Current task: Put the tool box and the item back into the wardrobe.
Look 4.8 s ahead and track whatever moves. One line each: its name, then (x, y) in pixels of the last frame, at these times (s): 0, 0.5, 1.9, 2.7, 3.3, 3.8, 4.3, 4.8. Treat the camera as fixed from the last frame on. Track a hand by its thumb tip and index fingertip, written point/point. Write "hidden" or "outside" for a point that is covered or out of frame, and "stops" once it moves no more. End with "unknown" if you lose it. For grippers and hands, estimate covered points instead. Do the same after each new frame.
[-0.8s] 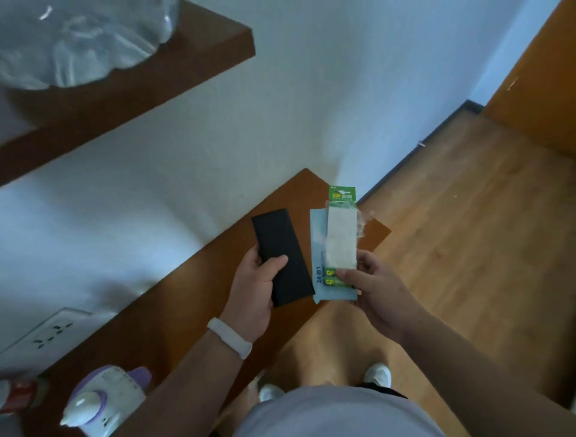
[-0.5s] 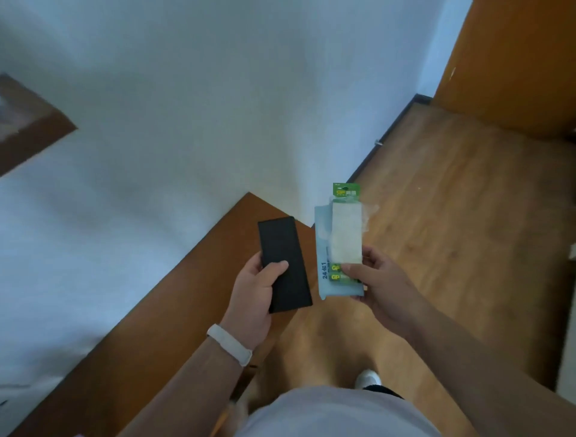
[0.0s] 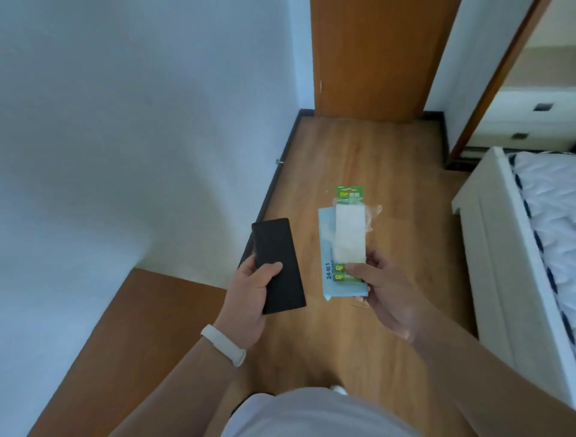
flat black rectangular case: (278, 266) (325, 190) (416, 59) (443, 14) (469, 4) outside outside outside
light blue box with green battery pack and white packet: (345, 245) (389, 189) (463, 51) (476, 17) (500, 5) outside outside outside
left hand: (281, 264)/(282, 251) (327, 187)/(331, 181) (419, 56)/(421, 58) (446, 9)/(445, 14) (472, 1)/outside outside outside outside
right hand: (344, 268)/(344, 252) (382, 204)/(387, 198) (456, 52)/(461, 61) (468, 21)/(475, 24) (489, 10)/(497, 12) outside outside outside

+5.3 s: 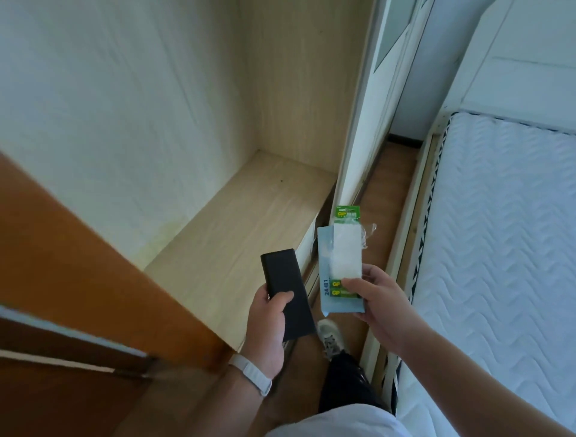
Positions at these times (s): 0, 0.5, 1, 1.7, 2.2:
flat black rectangular case: (288, 295) (291, 216) (281, 210) (244, 255) (243, 266)
light blue box with green battery pack and white packet: (343, 263) (335, 186) (314, 182) (264, 221) (256, 240)
left hand: (291, 292)/(291, 281) (293, 214)/(289, 210) (282, 207)/(276, 207) (244, 252)/(240, 253) (242, 265)/(239, 264)
right hand: (341, 282)/(343, 269) (338, 196)/(335, 192) (321, 191)/(317, 187) (272, 228)/(270, 224) (264, 246)/(263, 241)

